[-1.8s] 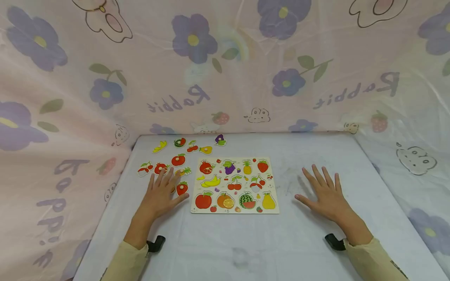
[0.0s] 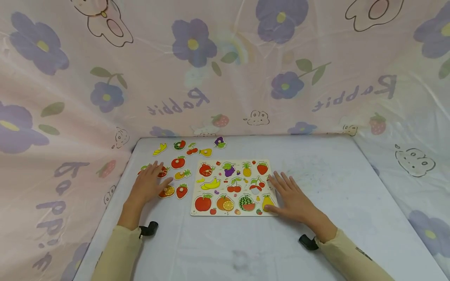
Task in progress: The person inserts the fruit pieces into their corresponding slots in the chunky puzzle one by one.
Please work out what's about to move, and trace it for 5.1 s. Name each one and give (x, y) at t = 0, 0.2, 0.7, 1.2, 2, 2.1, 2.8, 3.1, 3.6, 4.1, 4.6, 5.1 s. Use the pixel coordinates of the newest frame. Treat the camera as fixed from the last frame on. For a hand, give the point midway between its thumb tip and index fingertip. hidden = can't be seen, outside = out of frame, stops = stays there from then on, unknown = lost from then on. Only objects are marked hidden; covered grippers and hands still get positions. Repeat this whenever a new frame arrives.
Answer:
red pomegranate puzzle piece: (162, 171) (162, 171) (162, 171) (161, 171) (162, 171) (162, 171) (166, 170) (171, 168) (179, 168) (189, 169) (195, 169) (201, 170)
left hand: (168, 173) (165, 172) (162, 170) (161, 172) (162, 172) (162, 172) (165, 169) (171, 169) (181, 169) (190, 170) (197, 170) (202, 170)

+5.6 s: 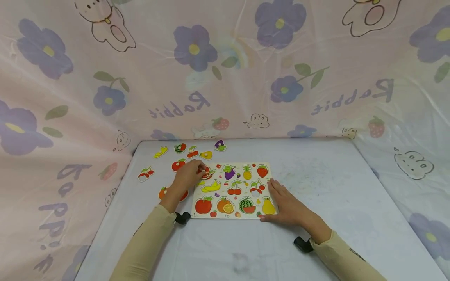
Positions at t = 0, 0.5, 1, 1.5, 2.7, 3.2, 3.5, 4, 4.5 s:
left hand: (206, 173) (208, 173) (208, 173) (209, 174) (210, 160) (215, 152) (219, 149) (220, 146) (221, 145)

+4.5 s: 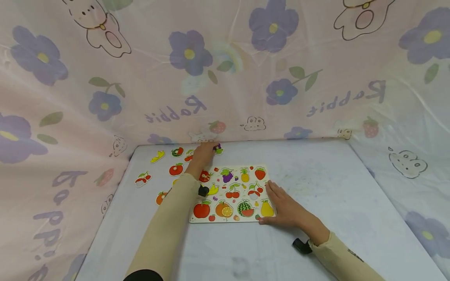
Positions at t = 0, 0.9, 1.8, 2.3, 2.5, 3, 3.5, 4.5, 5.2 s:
purple grape puzzle piece: (217, 148) (216, 153) (221, 157) (223, 158) (223, 158) (222, 159) (221, 162) (223, 170) (226, 174)
left hand: (218, 148) (218, 152) (223, 157) (224, 158) (224, 158) (223, 159) (223, 162) (225, 170) (228, 174)

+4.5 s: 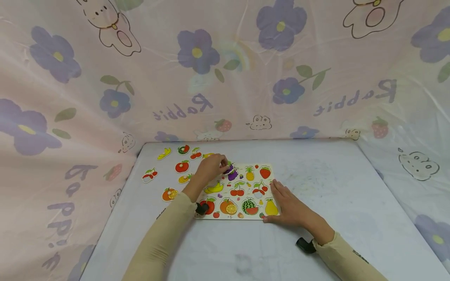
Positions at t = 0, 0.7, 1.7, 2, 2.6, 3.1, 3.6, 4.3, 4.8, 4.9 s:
left hand: (230, 169) (233, 172) (235, 174) (235, 174) (235, 175) (234, 174) (229, 173) (217, 172) (203, 171) (200, 170)

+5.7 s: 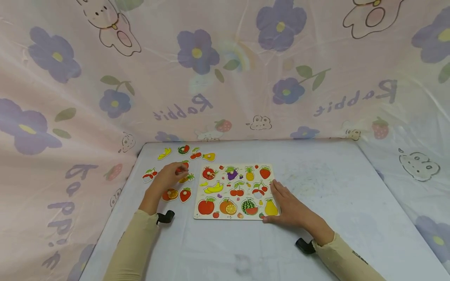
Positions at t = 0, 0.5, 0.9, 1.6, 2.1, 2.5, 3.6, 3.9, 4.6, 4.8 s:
yellow pineapple puzzle piece: (188, 178) (188, 178) (188, 178) (186, 178) (187, 178) (188, 178) (205, 172) (210, 172) (221, 172) (224, 171)
left hand: (189, 175) (186, 175) (187, 178) (188, 179) (188, 179) (189, 179) (205, 173) (210, 173) (222, 172) (225, 171)

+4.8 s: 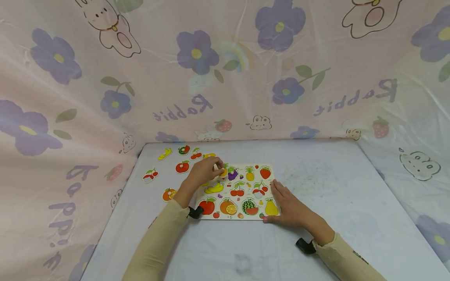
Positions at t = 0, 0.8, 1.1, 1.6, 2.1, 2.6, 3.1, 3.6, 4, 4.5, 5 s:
yellow pineapple puzzle piece: (224, 171) (236, 170) (241, 170) (247, 172) stops
left hand: (225, 171) (238, 170) (243, 170) (248, 172) (251, 173) (252, 174) (252, 174) (252, 174) (251, 174) (244, 174) (233, 175)

